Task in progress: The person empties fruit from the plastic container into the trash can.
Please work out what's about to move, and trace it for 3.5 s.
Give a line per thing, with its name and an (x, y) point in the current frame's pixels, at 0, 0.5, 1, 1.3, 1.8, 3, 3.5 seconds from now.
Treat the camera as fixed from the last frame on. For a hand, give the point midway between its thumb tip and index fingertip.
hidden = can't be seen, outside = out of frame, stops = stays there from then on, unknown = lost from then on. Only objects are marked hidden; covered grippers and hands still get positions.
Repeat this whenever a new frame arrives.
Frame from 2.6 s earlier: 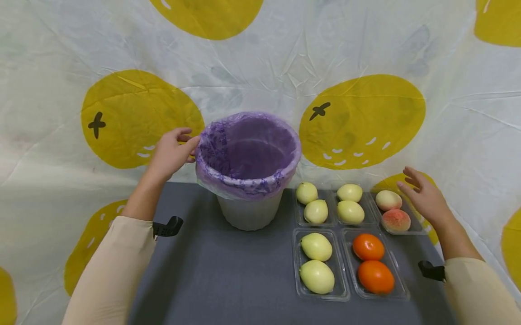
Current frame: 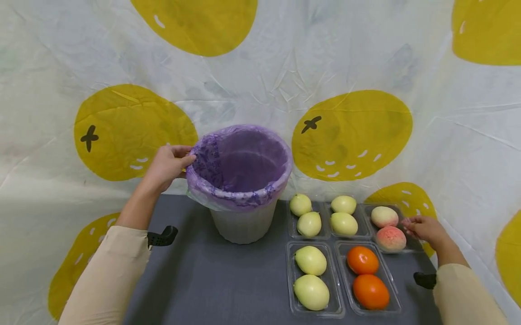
clear plastic container: (393, 228) (393, 224) (392, 220) (392, 218) (382, 213) (349, 176) (333, 152)
pale yellow peach: (384, 217) (384, 212) (384, 207) (384, 204) (372, 198) (343, 160) (327, 138)
pink peach: (391, 238) (390, 234) (388, 229) (388, 226) (375, 219) (343, 185) (330, 162)

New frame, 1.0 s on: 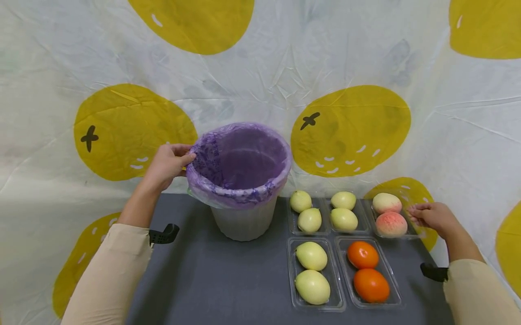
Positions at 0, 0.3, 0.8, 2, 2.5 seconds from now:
clear plastic container: (391, 215) (391, 212) (381, 208) (348, 172) (332, 148)
pale yellow peach: (383, 203) (383, 200) (371, 193) (341, 156) (326, 134)
pink peach: (388, 224) (387, 221) (374, 214) (342, 181) (329, 159)

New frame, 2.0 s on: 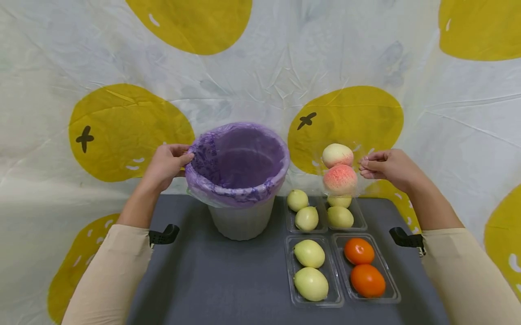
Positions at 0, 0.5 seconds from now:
clear plastic container: (344, 171) (329, 147)
pale yellow peach: (338, 155) (323, 134)
pink peach: (339, 179) (327, 157)
right hand: (367, 163) (355, 141)

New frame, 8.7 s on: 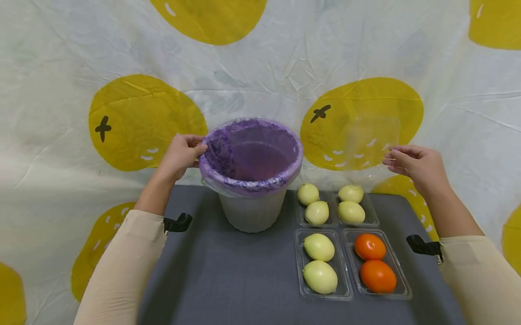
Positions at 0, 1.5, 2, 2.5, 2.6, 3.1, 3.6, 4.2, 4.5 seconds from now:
clear plastic container: (371, 146) (402, 206) (398, 210) (395, 215) stops
right hand: (397, 151) (428, 199) unknown

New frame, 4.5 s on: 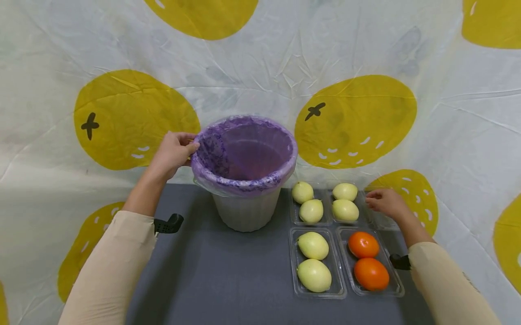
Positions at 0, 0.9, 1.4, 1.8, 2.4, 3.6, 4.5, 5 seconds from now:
clear plastic container: (347, 206) (347, 206) (347, 206) (352, 203) (357, 197) (346, 173) (335, 138) (326, 117)
pale yellow lemon: (344, 192) (344, 192) (345, 193) (349, 191) (356, 183) (342, 158) (331, 124) (321, 101)
pale yellow lemon: (344, 210) (344, 210) (346, 212) (349, 209) (354, 203) (343, 181) (332, 149) (321, 129)
right hand: (372, 199) (368, 207) (368, 204) (372, 201) (380, 193) (369, 169) (358, 133) (350, 112)

